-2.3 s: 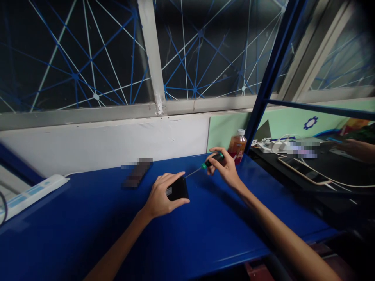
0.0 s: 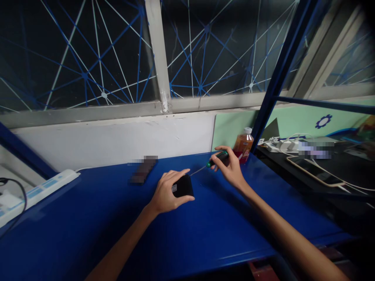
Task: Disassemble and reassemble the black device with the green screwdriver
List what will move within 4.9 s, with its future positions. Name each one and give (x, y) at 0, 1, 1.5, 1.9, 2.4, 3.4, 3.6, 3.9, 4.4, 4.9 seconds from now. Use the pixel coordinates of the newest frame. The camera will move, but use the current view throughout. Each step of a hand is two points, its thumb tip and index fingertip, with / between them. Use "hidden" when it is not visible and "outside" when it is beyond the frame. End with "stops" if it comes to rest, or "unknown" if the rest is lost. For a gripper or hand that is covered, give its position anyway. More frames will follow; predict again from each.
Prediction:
black rectangular device: (181, 187) (181, 185) (181, 186) (181, 186) (182, 192) (185, 194) (185, 193) (184, 192) stops
green and black screwdriver: (213, 162) (212, 162) (213, 162) (212, 163) (226, 157) (214, 166) stops
left hand: (194, 197)/(190, 170) (194, 197)/(189, 169) (194, 198)/(190, 170) (194, 198)/(190, 170) (193, 201)/(194, 175) (196, 196)/(197, 189) (196, 196)/(197, 190) (195, 192)/(196, 188) (194, 189)/(194, 190) (192, 185)/(193, 186)
right hand: (213, 157)/(216, 150) (210, 161)/(216, 152) (212, 157)/(218, 152) (211, 158)/(216, 154) (222, 152)/(228, 147) (212, 163)/(213, 158) (211, 164)/(212, 158) (210, 162)/(214, 156) (209, 162)/(214, 157) (213, 160)/(218, 156)

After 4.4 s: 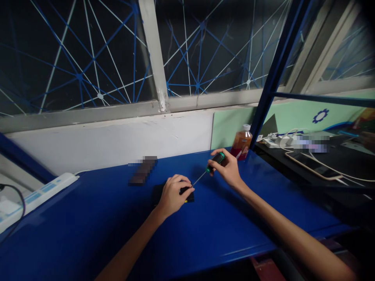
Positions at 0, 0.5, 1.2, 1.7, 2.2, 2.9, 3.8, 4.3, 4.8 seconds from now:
black rectangular device: (183, 192) (183, 191) (183, 193) (183, 192) (184, 193) (177, 180) stops
green and black screwdriver: (212, 165) (214, 164) (214, 166) (219, 161) (218, 161) (218, 162) (215, 164) stops
left hand: (194, 188)/(194, 189) (192, 184)/(193, 185) (191, 183)/(193, 182) (190, 183)/(192, 171) (193, 202)/(195, 178) (188, 187)/(183, 165) (189, 186)/(185, 166) (189, 186)/(185, 167) (187, 183)/(185, 167)
right hand: (209, 161)/(213, 155) (212, 158)/(217, 154) (213, 162)/(218, 155) (219, 156)/(224, 151) (217, 156)/(222, 151) (219, 156)/(224, 147) (220, 160)/(221, 151) (218, 157)/(219, 149) (215, 158)/(217, 150)

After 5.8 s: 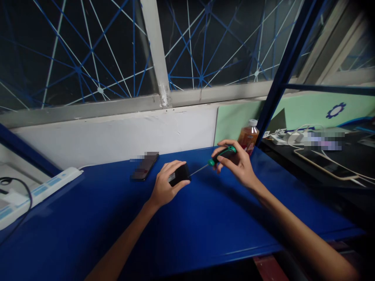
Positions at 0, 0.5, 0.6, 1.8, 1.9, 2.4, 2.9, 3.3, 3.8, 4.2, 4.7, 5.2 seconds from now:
black rectangular device: (179, 175) (179, 176) (179, 175) (179, 175) (178, 175) (178, 174) (178, 176) (177, 175) (177, 174) (177, 174) (177, 175) (182, 183)
left hand: (189, 180)/(187, 164) (189, 180)/(187, 164) (189, 180)/(186, 164) (189, 180)/(186, 164) (189, 180)/(186, 164) (188, 180)/(185, 164) (188, 181)/(186, 165) (187, 179)/(184, 164) (187, 179)/(184, 164) (188, 180)/(185, 164) (188, 180)/(184, 163) (195, 193)/(192, 167)
right hand: (218, 157)/(221, 146) (217, 157)/(219, 147) (217, 157)/(218, 145) (214, 160)/(217, 148) (214, 159)/(215, 146) (212, 161)/(215, 147) (211, 162)/(215, 150) (212, 160)/(216, 149) (211, 161)/(216, 148) (215, 161)/(218, 145) (214, 160)/(219, 145) (223, 147)/(227, 148)

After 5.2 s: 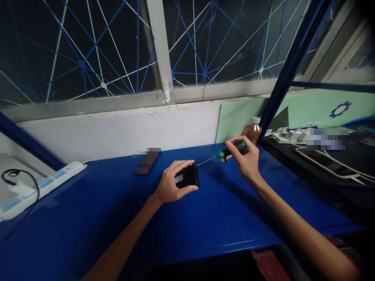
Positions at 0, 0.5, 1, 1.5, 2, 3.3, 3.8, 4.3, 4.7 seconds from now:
black rectangular device: (185, 177) (186, 178) (186, 178) (186, 178) (186, 178) (187, 179) (185, 180) (184, 186) (185, 183)
green and black screwdriver: (225, 153) (224, 154) (224, 154) (223, 154) (224, 153) (223, 154) (222, 163) (221, 177) (219, 173)
left hand: (198, 187)/(195, 162) (198, 188)/(197, 163) (198, 187)/(196, 163) (199, 189)/(197, 164) (199, 189)/(196, 164) (199, 189)/(197, 164) (197, 192)/(196, 167) (196, 198)/(198, 174) (196, 196)/(197, 173)
right hand: (226, 143)/(230, 144) (224, 144)/(230, 146) (224, 144)/(228, 146) (223, 144)/(228, 146) (223, 144)/(229, 146) (223, 146)/(227, 142) (224, 160)/(222, 163) (217, 176)/(221, 183) (213, 177)/(220, 181)

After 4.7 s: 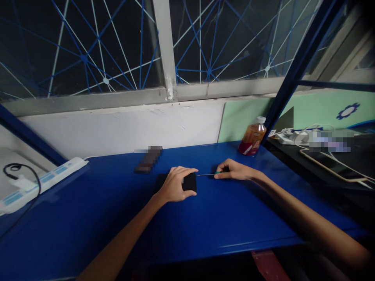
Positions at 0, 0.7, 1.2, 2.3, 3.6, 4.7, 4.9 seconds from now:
right hand: (215, 177)/(222, 181) (215, 173)/(219, 172) (216, 170)/(217, 170) (215, 173)/(218, 168) (214, 172)/(217, 169) stops

